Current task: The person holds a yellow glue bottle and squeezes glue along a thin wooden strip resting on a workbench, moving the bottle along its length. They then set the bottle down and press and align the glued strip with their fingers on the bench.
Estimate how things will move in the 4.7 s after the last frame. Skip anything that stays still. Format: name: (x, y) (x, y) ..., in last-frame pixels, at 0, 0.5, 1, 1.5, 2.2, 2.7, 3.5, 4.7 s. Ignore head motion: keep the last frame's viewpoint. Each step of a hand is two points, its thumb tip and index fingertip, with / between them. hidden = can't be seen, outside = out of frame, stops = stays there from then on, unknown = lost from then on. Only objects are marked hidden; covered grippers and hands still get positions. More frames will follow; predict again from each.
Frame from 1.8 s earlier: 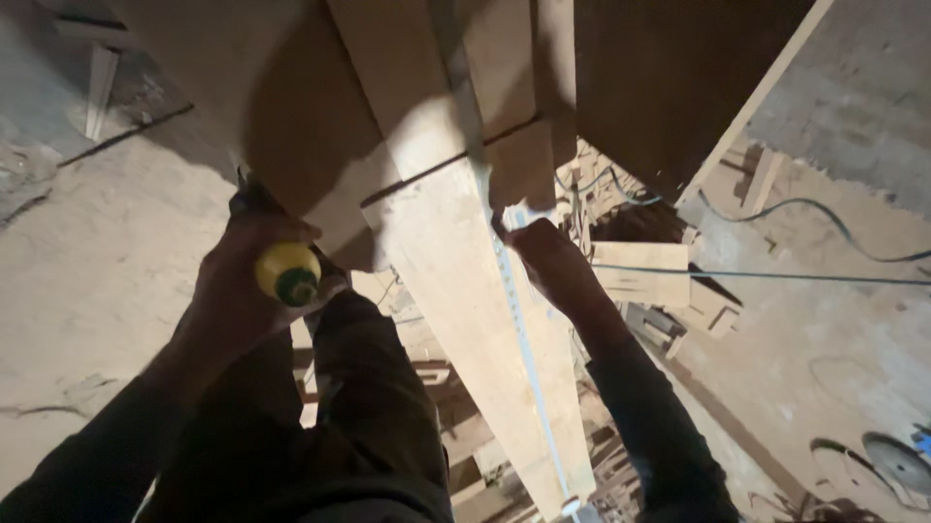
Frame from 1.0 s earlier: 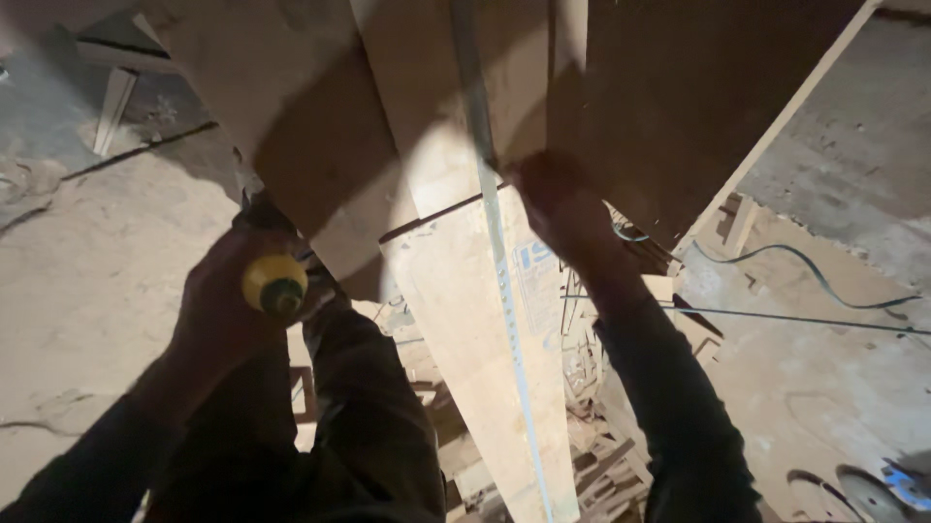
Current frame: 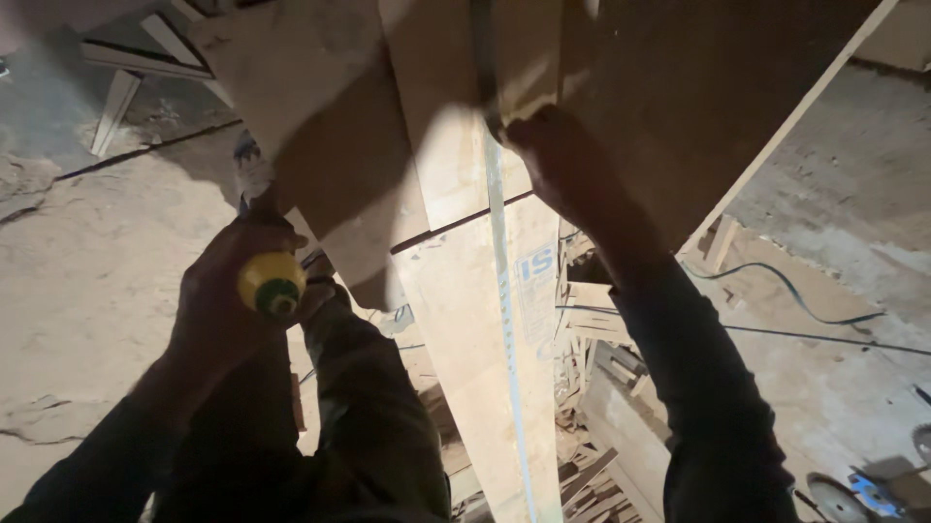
yellow glue bottle with green cap: (272, 283) (289, 298) (355, 338) (358, 345) (346, 334) (383, 365) (390, 407) (391, 410)
small flat glue spreader strip: (499, 128) (506, 209) (504, 225) (514, 263) (504, 225) (510, 259) (510, 320) (518, 373)
left hand: (326, 296)/(290, 240) (339, 314)/(312, 263) (395, 346)/(374, 301) (393, 353)/(371, 313) (385, 339)/(359, 301) (414, 369)/(399, 337) (423, 407)/(405, 381) (417, 411)/(408, 388)
right hand: (525, 137)/(512, 127) (522, 223)/(508, 214) (524, 249)/(511, 239) (527, 275)/(514, 264) (528, 249)/(509, 240) (521, 283)/(512, 266) (518, 326)/(504, 314) (529, 379)/(514, 371)

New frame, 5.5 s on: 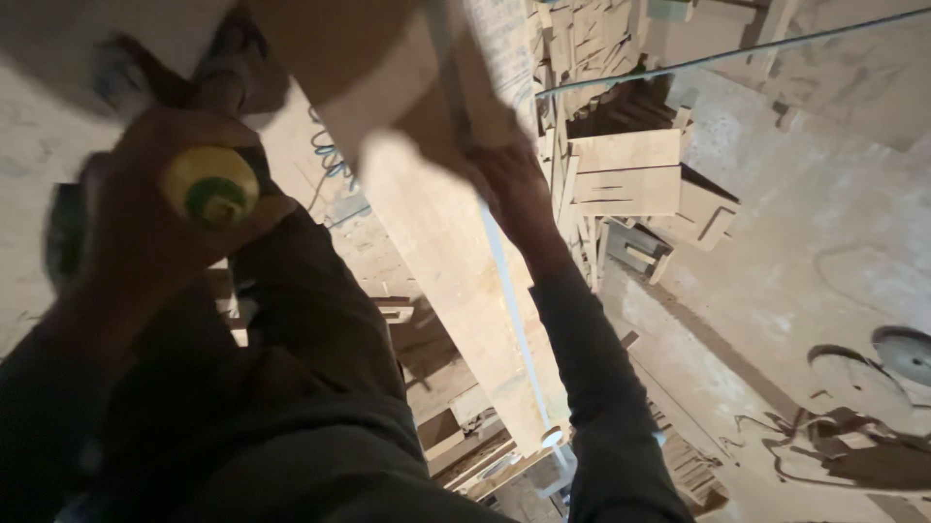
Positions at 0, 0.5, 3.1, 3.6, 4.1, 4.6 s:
yellow glue bottle with green cap: (209, 186) (307, 324) hidden hidden hidden (522, 247)
small flat glue spreader strip: (470, 151) (348, 229) (392, 224) (385, 228) (386, 231) (400, 239)
left hand: (277, 212)/(229, 141) (344, 367)/(358, 278) (404, 278)/(411, 243) (398, 283)/(401, 248) (398, 283)/(404, 247) (408, 287)/(416, 257)
right hand: (492, 183)/(473, 162) (394, 242)/(386, 229) unknown

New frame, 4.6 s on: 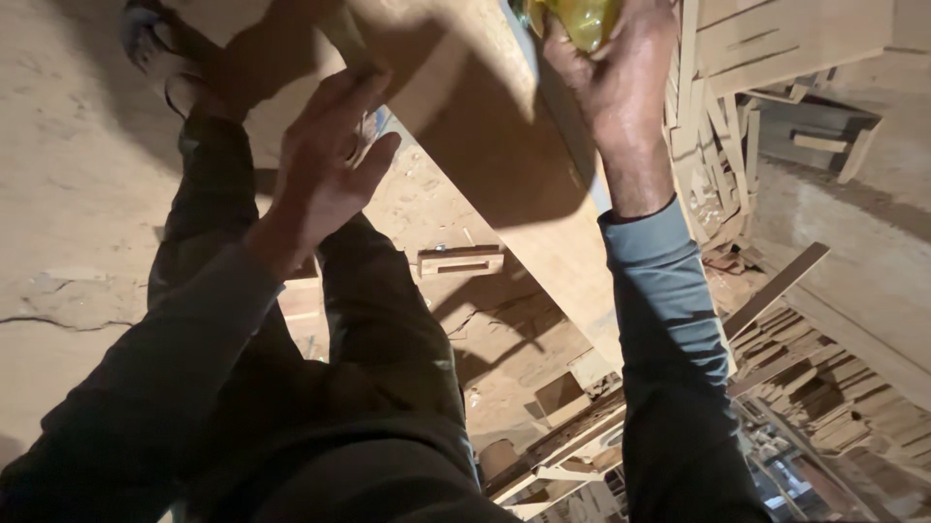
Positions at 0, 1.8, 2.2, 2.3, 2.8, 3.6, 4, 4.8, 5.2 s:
yellow glue bottle with green cap: (573, 17) hidden (435, 218) (417, 229) (211, 49) (218, 117) (238, 158) (188, 126) (270, 167)
small flat glue spreader strip: (349, 41) hidden hidden (452, 145) outside outside outside outside outside
right hand: (553, 27)/(577, 6) (478, 250)/(457, 223) (482, 202)/(483, 181) (478, 193)/(477, 170) outside outside outside outside outside

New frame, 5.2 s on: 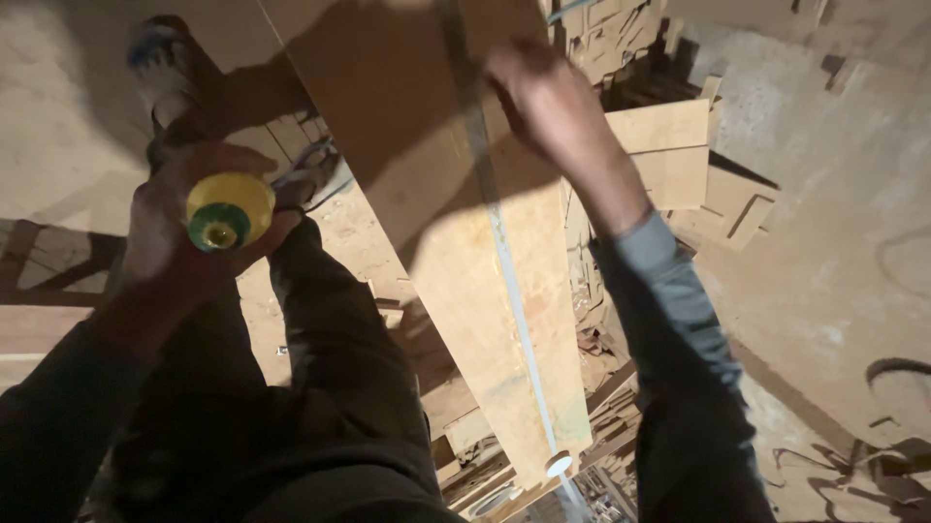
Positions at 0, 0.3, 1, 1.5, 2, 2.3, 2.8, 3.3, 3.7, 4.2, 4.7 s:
yellow glue bottle with green cap: (230, 209) (275, 250) (313, 285) (335, 300) (329, 310) (330, 297) (254, 256) (328, 273) (355, 289) (388, 390) (420, 438)
small flat glue spreader strip: (486, 76) (494, 150) (515, 255) (522, 292) (530, 329) (522, 308) (506, 265) (510, 282) (500, 252) (517, 302) (521, 333)
left hand: (292, 225)/(258, 167) (329, 259)/(302, 214) (361, 290)/(337, 256) (380, 303)/(363, 270) (374, 317)/(353, 277) (371, 304)/(354, 265) (300, 284)/(290, 232) (355, 306)/(361, 263) (375, 315)/(385, 270) (423, 386)/(409, 373) (445, 437)/(433, 420)
right hand: (515, 80)/(490, 72) (518, 148)/(489, 140) (534, 252)/(517, 247) (539, 303)/(522, 288) (544, 334)/(531, 321) (514, 110)/(512, 101) (532, 275)/(505, 257) (529, 300)/(516, 281) (520, 265)/(510, 255) (527, 317)/(521, 310) (532, 328)/(522, 328)

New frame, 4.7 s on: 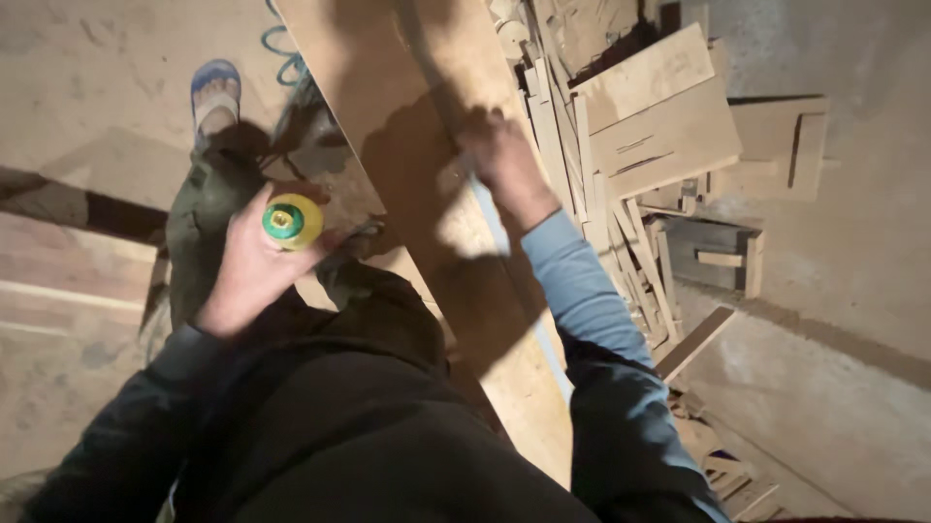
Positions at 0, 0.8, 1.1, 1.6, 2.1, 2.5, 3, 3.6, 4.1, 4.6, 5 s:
yellow glue bottle with green cap: (291, 222) (462, 233) (482, 278) (529, 216) (499, 119) (475, 106) (488, 107) (486, 104) (490, 123) (493, 128) (516, 180)
small flat glue spreader strip: (463, 157) (505, 173) (507, 223) (342, 193) (166, 218) (250, 212) (249, 209) (254, 204) (275, 206) (248, 201) (296, 207)
left hand: (334, 238)/(311, 200) (464, 283)/(519, 213) (491, 324)/(520, 242) (386, 266)/(368, 197) (232, 248)/(209, 212) (295, 248)/(282, 213) (294, 248)/(282, 216) (299, 246)/(287, 215) (316, 253)/(307, 215) (293, 245)/(281, 210) (332, 252)/(327, 220)
right hand: (475, 148)/(462, 148) (489, 211)/(494, 198) (502, 287)/(494, 240) (557, 220)/(548, 204) (482, 128)/(513, 93) (464, 110)/(492, 73) (478, 110)/(506, 79) (475, 110)/(500, 75) (480, 126)/(504, 95) (482, 131)/(508, 101) (501, 187)/(529, 159)

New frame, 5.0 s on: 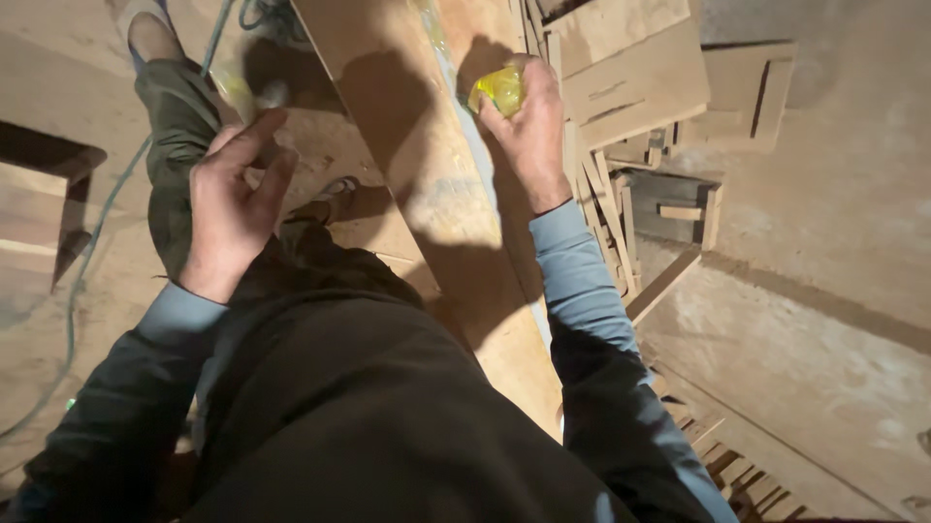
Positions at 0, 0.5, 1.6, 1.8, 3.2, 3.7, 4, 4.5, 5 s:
yellow glue bottle with green cap: (498, 92) (518, 173) (558, 306) (556, 308) (280, 184) (267, 153) (215, 117) (172, 43) (148, 21)
small flat glue spreader strip: (237, 99) (297, 113) (430, 129) (464, 152) outside outside (456, 51) outside hidden
left hand: (285, 161)/(278, 119) (335, 169)/(336, 130) (435, 190)/(445, 156) (465, 250)/(490, 176) (316, 205)/(296, 152) (314, 166)/(281, 118) (272, 130)/(232, 79) (239, 62)/(191, 4) (214, 41)/outside
right hand: (481, 100)/(513, 67) (504, 178)/(533, 156) (550, 309)/(576, 299) (574, 315)/(563, 297) outside (443, 4)/(445, 1) (467, 59)/(470, 56) outside unknown

